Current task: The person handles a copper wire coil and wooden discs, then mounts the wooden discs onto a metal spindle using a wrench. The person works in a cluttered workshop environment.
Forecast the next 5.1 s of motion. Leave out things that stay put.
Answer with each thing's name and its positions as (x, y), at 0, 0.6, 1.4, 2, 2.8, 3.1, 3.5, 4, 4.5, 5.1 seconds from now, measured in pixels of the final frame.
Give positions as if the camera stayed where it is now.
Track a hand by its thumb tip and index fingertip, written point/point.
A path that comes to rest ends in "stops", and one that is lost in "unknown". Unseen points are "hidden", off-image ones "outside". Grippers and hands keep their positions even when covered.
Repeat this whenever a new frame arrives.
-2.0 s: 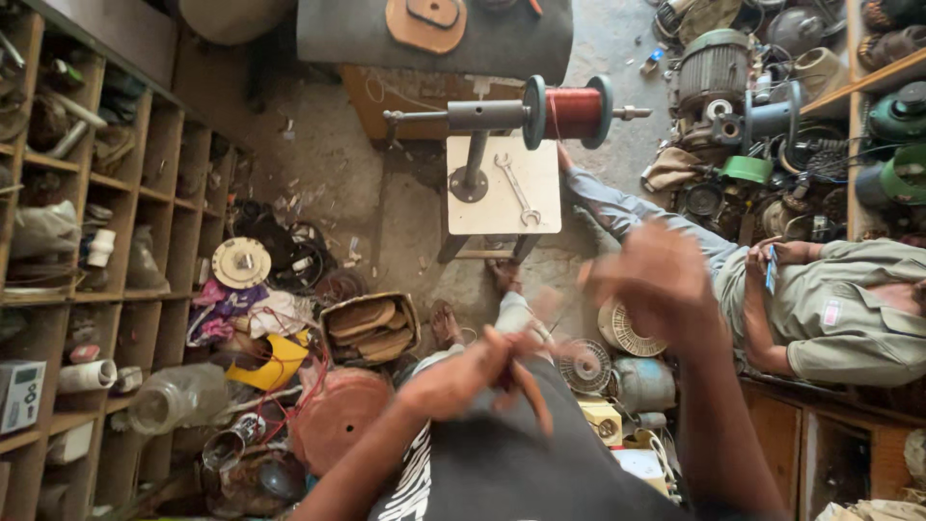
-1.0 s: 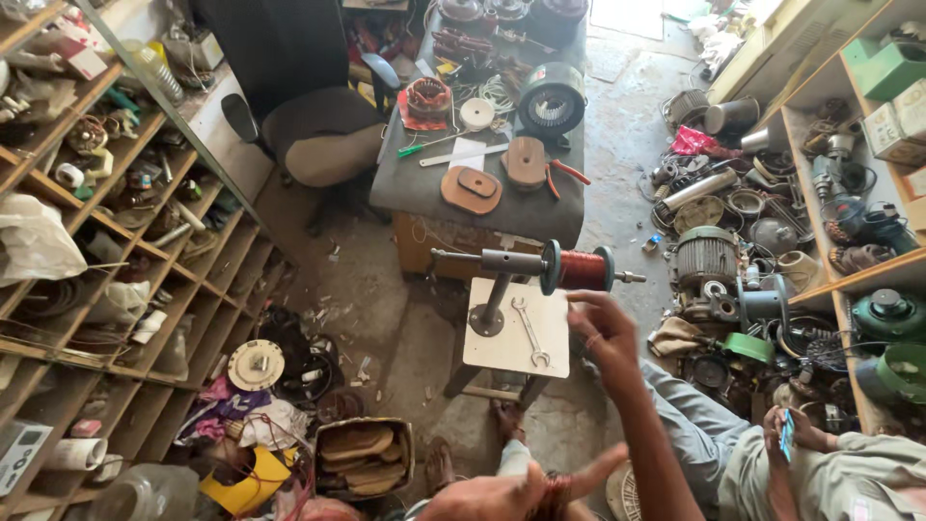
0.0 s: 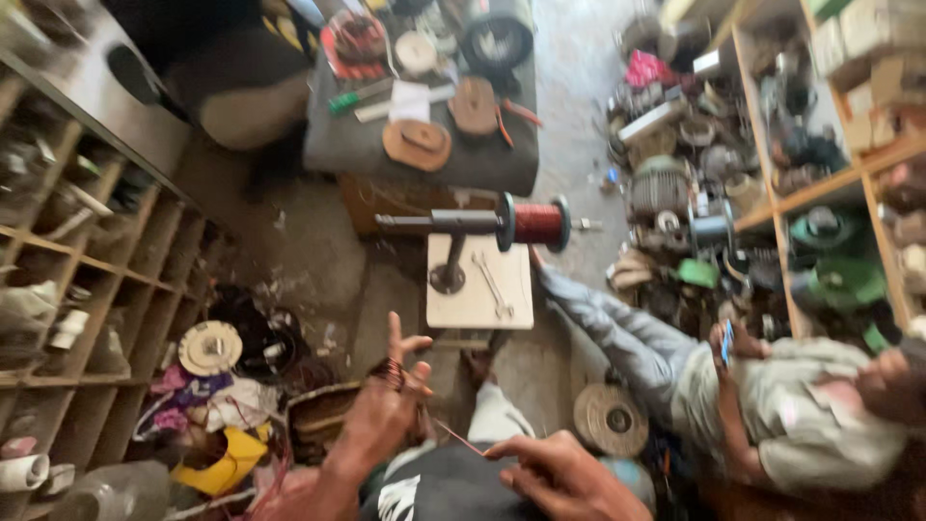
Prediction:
copper wire coil: (394, 376) (420, 396) (381, 308) (439, 306) (471, 293) (536, 325) (550, 349) (542, 316) (497, 293) (480, 293)
left hand: (423, 369)/(389, 314) (455, 420)/(473, 388) (355, 281)/(365, 242) (396, 276)/(463, 258) (471, 270)/(498, 300) (546, 306)/(554, 335) (536, 311)/(560, 398) (534, 288)/(527, 344) (487, 265)/(484, 306) (473, 272)/(477, 288)
right hand: (516, 470)/(504, 458) (659, 343)/(661, 333) (521, 401)/(520, 395) (503, 381)/(493, 373) (527, 356)/(521, 347) (569, 355)/(569, 346) (564, 344)/(544, 312) (538, 318)/(540, 310) (519, 297)/(519, 275) (494, 279)/(495, 255)

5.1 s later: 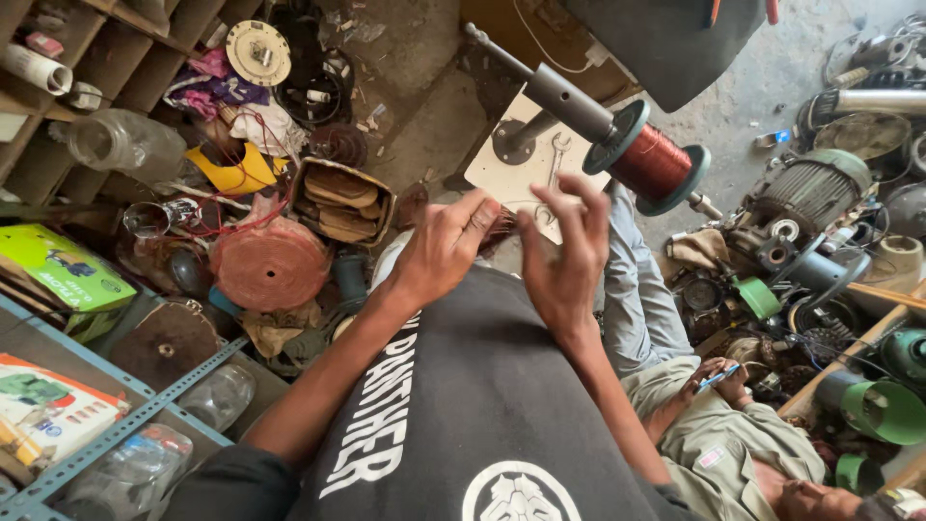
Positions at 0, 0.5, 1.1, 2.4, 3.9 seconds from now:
copper wire coil: (496, 229) (496, 230) (497, 217) (519, 264) (500, 237)
left hand: (498, 203)/(499, 217) (496, 199)/(493, 208) (503, 184)/(503, 190) (531, 247)/(537, 251) (494, 203)/(503, 210)
right hand: (521, 220)/(536, 192) (500, 220)/(506, 184) (500, 227)/(536, 178) (504, 226)/(491, 222) (516, 230)/(508, 232)

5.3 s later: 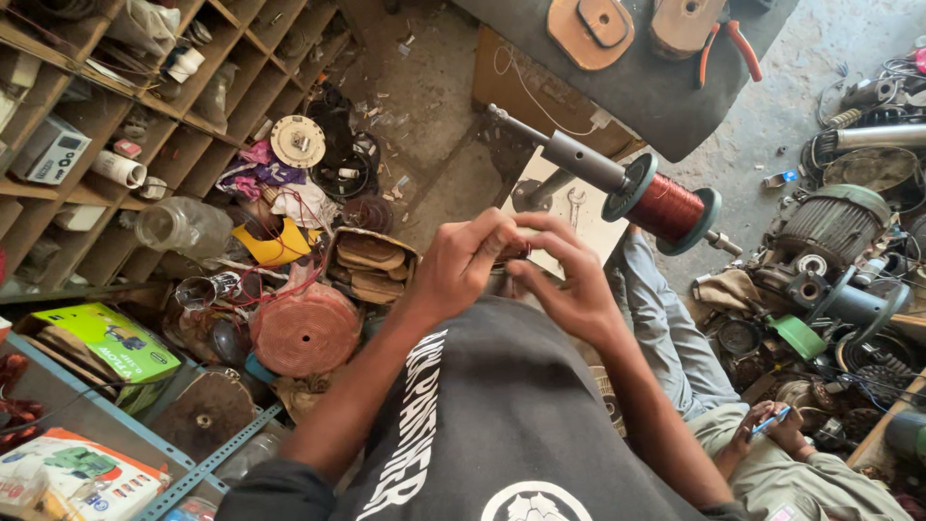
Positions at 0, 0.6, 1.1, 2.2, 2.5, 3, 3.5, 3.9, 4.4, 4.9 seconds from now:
copper wire coil: (514, 249) (510, 243) (535, 223) (481, 237) (469, 238) (489, 240) (495, 238) (499, 251) (495, 261) (499, 266)
left hand: (507, 232)/(513, 235) (504, 210)/(511, 228) (509, 249)/(513, 222) (456, 200)/(463, 231) (446, 196)/(458, 223) (487, 236)/(470, 203) (490, 229)/(494, 213) (490, 257)/(502, 218) (493, 241)/(491, 239) (485, 259)/(479, 240)
right hand: (515, 269)/(515, 245) (529, 239)/(529, 223) (568, 215)/(569, 202) (508, 244)/(502, 216) (491, 255)/(488, 213) (512, 230)/(507, 214) (520, 237)/(513, 218) (513, 244)/(509, 232) (522, 253)/(510, 238) (517, 253)/(508, 242)

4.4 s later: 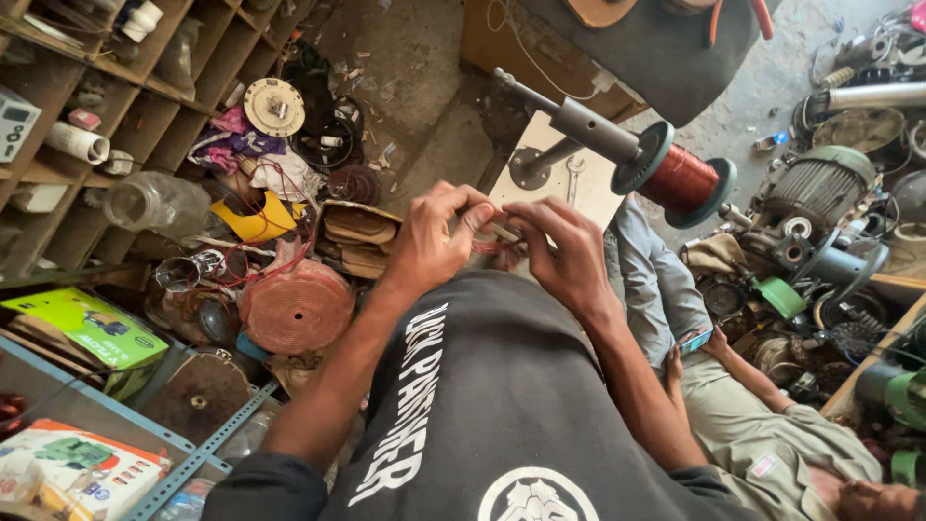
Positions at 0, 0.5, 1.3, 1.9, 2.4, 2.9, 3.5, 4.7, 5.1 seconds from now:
copper wire coil: (495, 232) (499, 236) (500, 237) (487, 195) outside hidden hidden hidden hidden
left hand: (492, 210)/(489, 208) (485, 230)/(476, 210) (490, 243)/(489, 226) (461, 213)/(467, 197) outside outside (372, 127)/(365, 130) outside outside
right hand: (523, 221)/(510, 206) (519, 221)/(508, 210) (520, 231)/(507, 223) (521, 197)/(507, 171) (539, 193)/(533, 176) (484, 128)/(480, 108) (618, 116)/(627, 109) (673, 113)/(674, 117) (666, 126)/(665, 130)

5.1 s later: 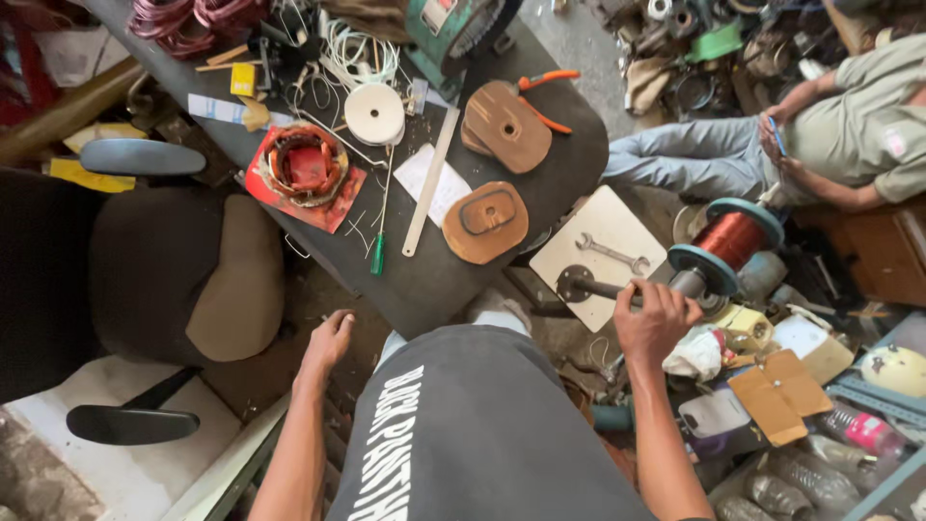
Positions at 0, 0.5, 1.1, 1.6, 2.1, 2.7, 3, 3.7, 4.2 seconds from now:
left hand: (351, 319)/(350, 315) (375, 264)/(377, 265) (471, 235)/(453, 192) (475, 252)/(488, 209) (466, 249)/(479, 210) (471, 281)/(478, 236) (446, 279)/(442, 244) (364, 368)/(361, 364) (395, 378)/(391, 370)
right hand: (634, 284)/(637, 285) (629, 289)/(632, 293) (616, 301)/(620, 306) (614, 302)/(618, 305) (614, 305)/(617, 308) (614, 307)/(619, 310) (602, 279)/(604, 278) (509, 220)/(487, 178) (513, 216)/(485, 186)

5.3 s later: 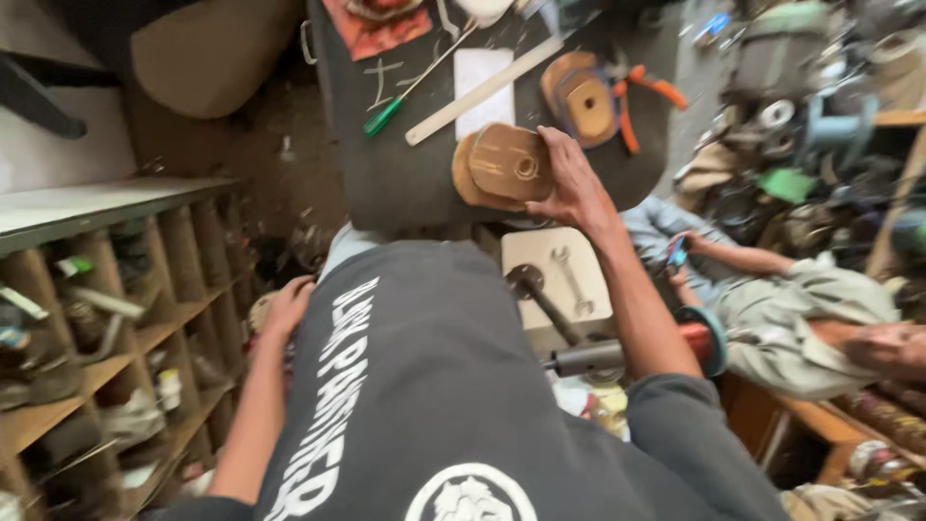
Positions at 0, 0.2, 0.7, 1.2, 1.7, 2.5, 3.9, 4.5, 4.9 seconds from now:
oval wooden disc with dark-edged raised center: (466, 171) (466, 171) (466, 171) (466, 171) (466, 171) (466, 171) (466, 171) (471, 145) (489, 139)
large flat oval wooden disc: (511, 162) (508, 165) (514, 170) (511, 180) (511, 180) (511, 180) (511, 180) (507, 123) (527, 118)
small wooden block with hole: (589, 106) (589, 106) (589, 106) (558, 124) (519, 186) (517, 186) hidden hidden hidden
blue-edged wooden disc: (584, 101) (584, 101) (584, 101) (584, 101) (584, 101) (603, 109) (528, 173) (529, 157) (532, 175)
left hand: (312, 284)/(311, 275) (317, 281)/(318, 274) (316, 271)/(313, 262) (312, 261)/(311, 252) (314, 274)/(314, 266) (319, 272)/(318, 262) (379, 230)/(380, 220) (514, 193)/(509, 206) (507, 207)/(500, 202)
right hand: (528, 208)/(542, 131) (523, 210)/(531, 134) (523, 206)/(536, 137) (548, 150)/(573, 99) (516, 214)/(521, 155) (572, 127)/(619, 76) (532, 181)/(545, 118) (535, 163)/(533, 118) (542, 185)/(542, 144)

